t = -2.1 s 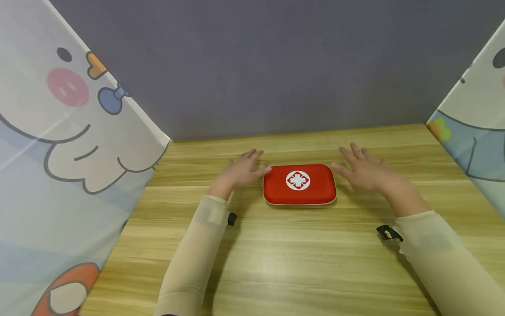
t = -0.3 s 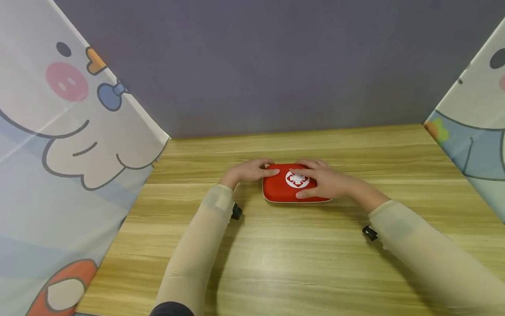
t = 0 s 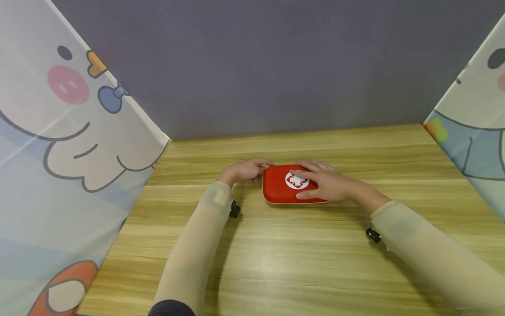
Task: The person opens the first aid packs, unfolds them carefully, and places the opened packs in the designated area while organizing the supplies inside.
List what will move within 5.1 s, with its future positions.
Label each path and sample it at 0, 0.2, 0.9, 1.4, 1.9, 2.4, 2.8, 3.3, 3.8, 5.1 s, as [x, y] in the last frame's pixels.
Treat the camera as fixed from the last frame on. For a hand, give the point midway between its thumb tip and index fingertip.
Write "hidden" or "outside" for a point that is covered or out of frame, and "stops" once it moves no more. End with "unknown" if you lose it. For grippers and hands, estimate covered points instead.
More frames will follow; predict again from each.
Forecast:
left hand: [270, 169] [268, 171] [263, 175] [254, 190] [253, 202] [255, 208] [257, 211] [263, 222] [283, 225] [323, 222]

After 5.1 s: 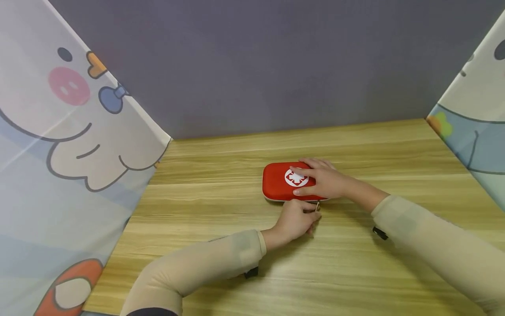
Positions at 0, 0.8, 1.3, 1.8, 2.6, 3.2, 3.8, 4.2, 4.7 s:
red zippered first aid case: [297, 182] [297, 181] [296, 179] [293, 177] [291, 179] [293, 183] [294, 183] [290, 181] [282, 179]
left hand: [324, 220] [340, 216] [325, 225] [311, 230] [308, 227] [310, 230] [328, 232] [331, 223] [318, 216]

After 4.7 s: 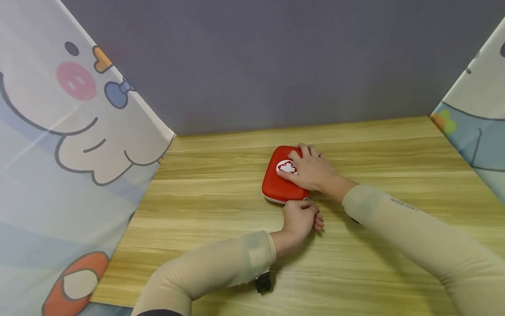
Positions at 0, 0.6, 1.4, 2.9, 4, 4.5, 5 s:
red zippered first aid case: [287, 175] [289, 175] [296, 179] [296, 178] [297, 177] [299, 175] [301, 174]
left hand: [323, 211] [300, 188] [280, 171] [280, 177] [283, 177] [285, 164] [288, 158]
right hand: [285, 166] [286, 167] [289, 169] [297, 177] [299, 175] [299, 170] [292, 163]

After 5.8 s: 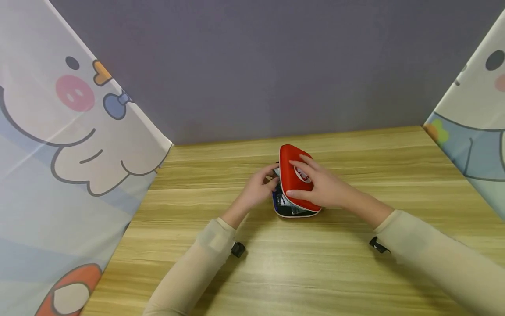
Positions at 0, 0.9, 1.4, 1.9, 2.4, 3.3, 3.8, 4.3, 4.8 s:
red zippered first aid case: [297, 183] [304, 182] [306, 182] [306, 182] [308, 183] [304, 188] stops
blue plastic tweezers: hidden [265, 197] [278, 178] [285, 181] stops
left hand: [281, 172] [271, 181] [278, 171] [280, 172] [269, 181] [259, 189] stops
right hand: [290, 177] [314, 160] [320, 159] [321, 160] [335, 158] [348, 177] [350, 184] stops

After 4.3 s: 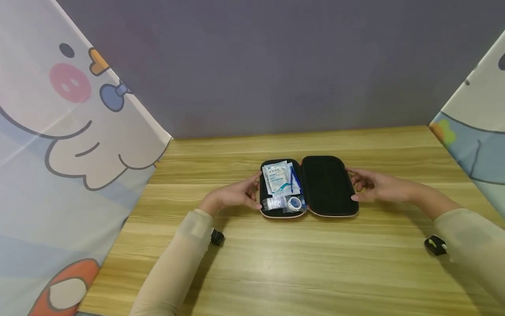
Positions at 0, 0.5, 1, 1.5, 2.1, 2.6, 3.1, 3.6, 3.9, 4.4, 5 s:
white packet with teal stripe: [278, 178] [278, 178] [278, 178] [278, 178] [278, 178] [279, 179] [280, 180] [278, 177] [278, 176] [278, 167] [286, 152]
right hand: [354, 183] [353, 183] [349, 173] [311, 158] [284, 164] [280, 171] [280, 174] [277, 169] [278, 163] [282, 152] [294, 137]

